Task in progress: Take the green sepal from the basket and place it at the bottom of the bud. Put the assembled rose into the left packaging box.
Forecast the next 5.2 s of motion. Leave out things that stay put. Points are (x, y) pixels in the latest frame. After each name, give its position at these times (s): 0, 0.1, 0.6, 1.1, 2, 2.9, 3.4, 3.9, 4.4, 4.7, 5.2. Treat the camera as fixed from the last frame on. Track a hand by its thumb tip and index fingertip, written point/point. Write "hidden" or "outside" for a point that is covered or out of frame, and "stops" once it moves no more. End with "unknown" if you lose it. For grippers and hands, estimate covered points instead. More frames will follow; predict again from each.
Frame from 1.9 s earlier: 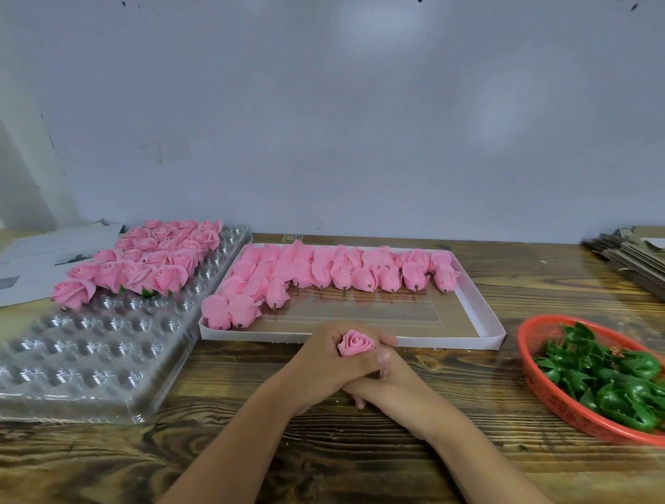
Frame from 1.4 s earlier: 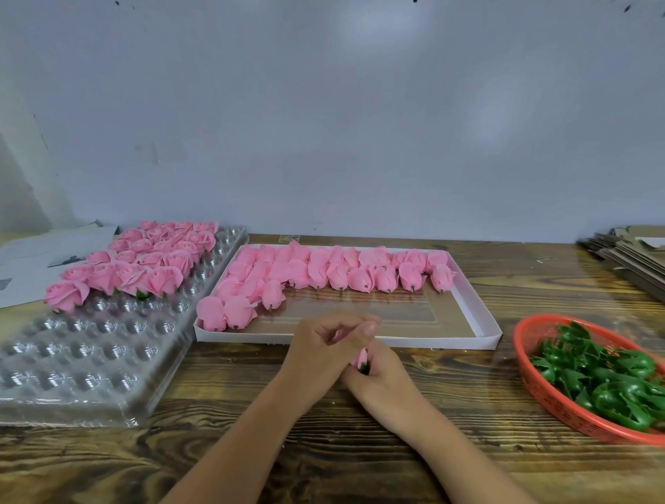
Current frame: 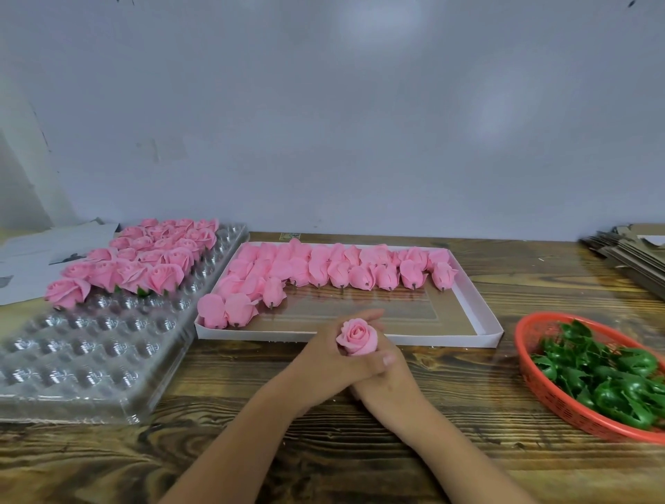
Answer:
pink rose with green sepal: (356, 337) (356, 335) (353, 339) (367, 322) (173, 259) (86, 288) (88, 286) (89, 286) (95, 289) stops
left hand: (395, 358)/(389, 310) (395, 353)/(385, 297) (388, 346)/(391, 330) (387, 343)/(380, 308) (192, 271)/(179, 273) (111, 297)/(89, 300) (120, 292)/(92, 306) (118, 296)/(86, 305) (112, 300)/(88, 309) (111, 303)/(89, 312) (113, 305)/(80, 309)
right hand: (329, 349)/(322, 340) (328, 345)/(323, 339) (334, 357)/(319, 350) (349, 340)/(350, 321) (353, 333)/(369, 294) (355, 335)/(362, 297) (356, 335)/(356, 301) stops

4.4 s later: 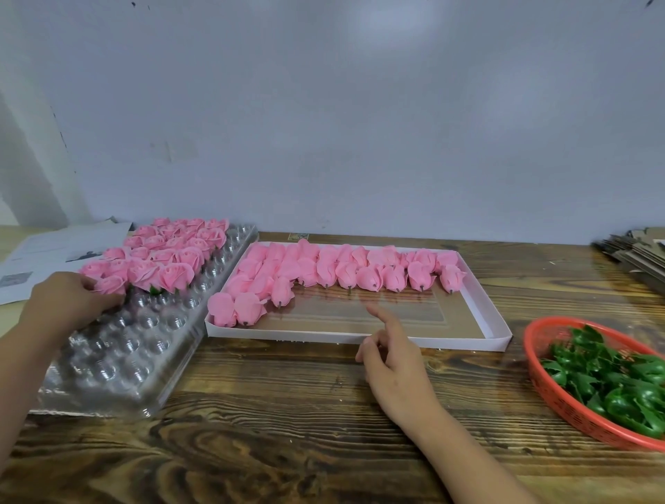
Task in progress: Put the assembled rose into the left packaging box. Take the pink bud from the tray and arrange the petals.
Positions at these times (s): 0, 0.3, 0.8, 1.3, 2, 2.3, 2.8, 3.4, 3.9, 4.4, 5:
pink rose bud: (420, 275) (420, 275) (420, 275) (420, 275) (420, 275) (420, 275) (418, 273) (418, 272) (422, 269) (387, 284) (355, 302)
left hand: (126, 297)/(103, 305) (125, 300)/(104, 308) (126, 302)/(96, 305) (118, 313)/(87, 291) (333, 338)/(333, 321) (326, 332)/(326, 333) (327, 331)/(328, 314) (326, 331)/(327, 322) (326, 331)/(327, 324) (320, 338)/(326, 335) (389, 309)/(389, 307)
right hand: (365, 338)/(363, 303) (365, 338)/(363, 303) (365, 338)/(362, 302) (365, 339)/(364, 305) (362, 338)/(364, 329) (361, 336)/(362, 326) (420, 274)/(427, 270) (419, 282)/(423, 277) (420, 269)/(429, 286) (383, 296)/(392, 292) (359, 316)/(349, 305)

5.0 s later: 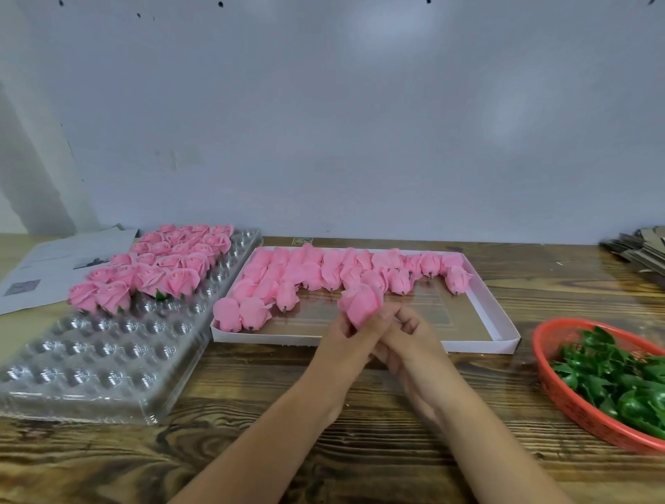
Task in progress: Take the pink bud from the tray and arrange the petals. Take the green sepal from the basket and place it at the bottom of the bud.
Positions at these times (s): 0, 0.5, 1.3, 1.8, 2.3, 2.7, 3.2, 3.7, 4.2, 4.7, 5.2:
pink rose bud: (361, 306) (341, 325) (336, 322) (333, 322) (323, 325) (338, 326) (357, 327) (364, 334) (354, 323) stops
left hand: (395, 312)/(394, 310) (373, 308)/(385, 309) (355, 295)/(378, 306) (355, 297)/(380, 311) (332, 292)/(355, 305) (347, 295)/(375, 305) (382, 339)/(379, 310) (376, 339)/(374, 315) (363, 325)/(359, 307) stops
right hand: (365, 320)/(355, 309) (351, 332)/(332, 329) (337, 346)/(346, 307) (341, 340)/(337, 335) (325, 359)/(329, 318) (341, 337)/(336, 326) (366, 320)/(354, 323) (367, 321)/(366, 335) (496, 327)/(491, 332) (574, 387)/(559, 366) (589, 379)/(585, 376)

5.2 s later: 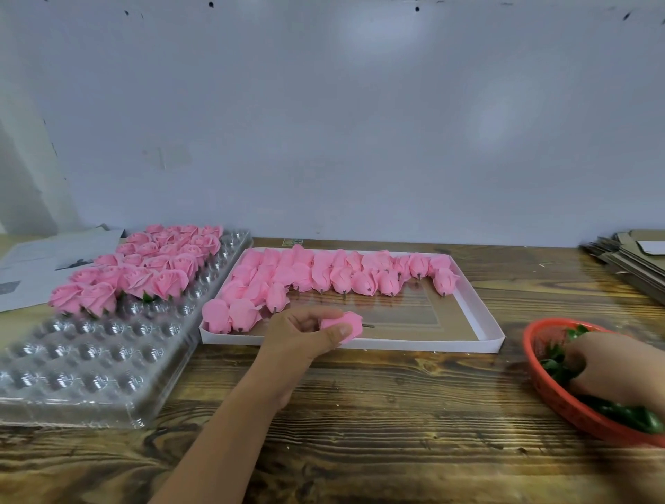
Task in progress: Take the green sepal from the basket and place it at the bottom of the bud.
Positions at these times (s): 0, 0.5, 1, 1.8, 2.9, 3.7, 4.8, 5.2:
green plastic sepal: hidden hidden hidden hidden hidden (558, 283) (378, 335) (372, 336)
left hand: (349, 325)/(347, 311) (347, 326)/(345, 312) (347, 327)/(345, 312) (347, 325)/(345, 310) (348, 325)/(346, 311) (348, 322)/(346, 309) (359, 334)/(357, 316) (360, 336)/(356, 318)
right hand: (569, 376)/(565, 373) (561, 375)/(546, 363) (563, 351)/(569, 357) (597, 368)/(589, 342) (594, 342)/(595, 324) (547, 291)/(548, 268) (376, 341)/(370, 319) (374, 347)/(372, 319)

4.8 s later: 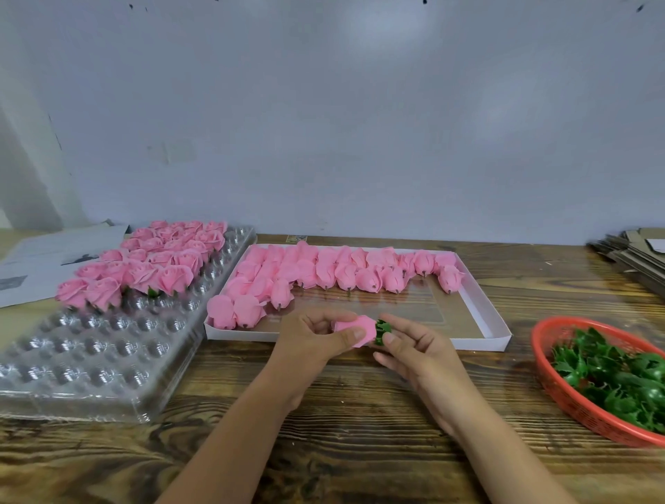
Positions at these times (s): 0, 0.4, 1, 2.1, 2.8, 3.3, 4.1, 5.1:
pink rose bud: (356, 330) (355, 331) (354, 331) (357, 339) (364, 334) (366, 337) (367, 336) (363, 345)
green plastic sepal: (383, 331) (377, 332) (374, 331) (374, 340) (382, 337) (382, 339) (387, 346) (378, 364)
left hand: (365, 331)/(362, 313) (366, 332)/(362, 315) (367, 333)/(364, 320) (373, 341)/(370, 325) (367, 339)/(367, 317) (368, 341)/(369, 323) (375, 341)/(369, 310) (387, 330)/(386, 303)
right hand: (382, 338)/(376, 316) (379, 344)/(378, 316) (381, 340)/(378, 321) (384, 340)/(378, 338) (390, 338)/(384, 336) (389, 340)/(386, 335) (369, 353)/(363, 329) (352, 358)/(343, 336)

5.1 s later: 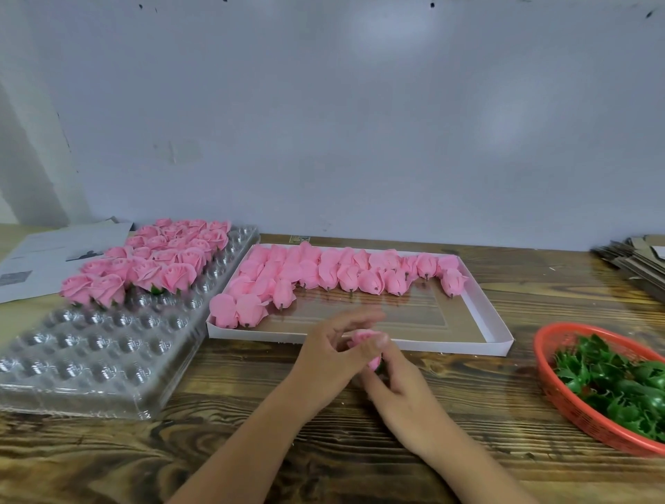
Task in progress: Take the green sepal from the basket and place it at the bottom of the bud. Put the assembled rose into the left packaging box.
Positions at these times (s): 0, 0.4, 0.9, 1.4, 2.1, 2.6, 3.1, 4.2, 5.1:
pink rose bud: (365, 347) (359, 351) (364, 355) (367, 345) (364, 347) (362, 354) (381, 333) (368, 337) (158, 256)
left hand: (389, 333)/(389, 306) (392, 350)/(400, 348) (378, 316)/(385, 307) (398, 351)/(402, 331) (393, 346)/(397, 330) (382, 326)/(388, 322) (399, 356)/(392, 312) (382, 353)/(383, 328) (183, 263)/(170, 255)
right hand: (354, 359)/(345, 338) (349, 370)/(331, 357) (349, 367)/(343, 353) (354, 364)/(334, 349) (359, 367)/(341, 352) (351, 370)/(343, 355) (372, 354)/(366, 332) (373, 368)/(377, 325) (384, 364)/(384, 320)

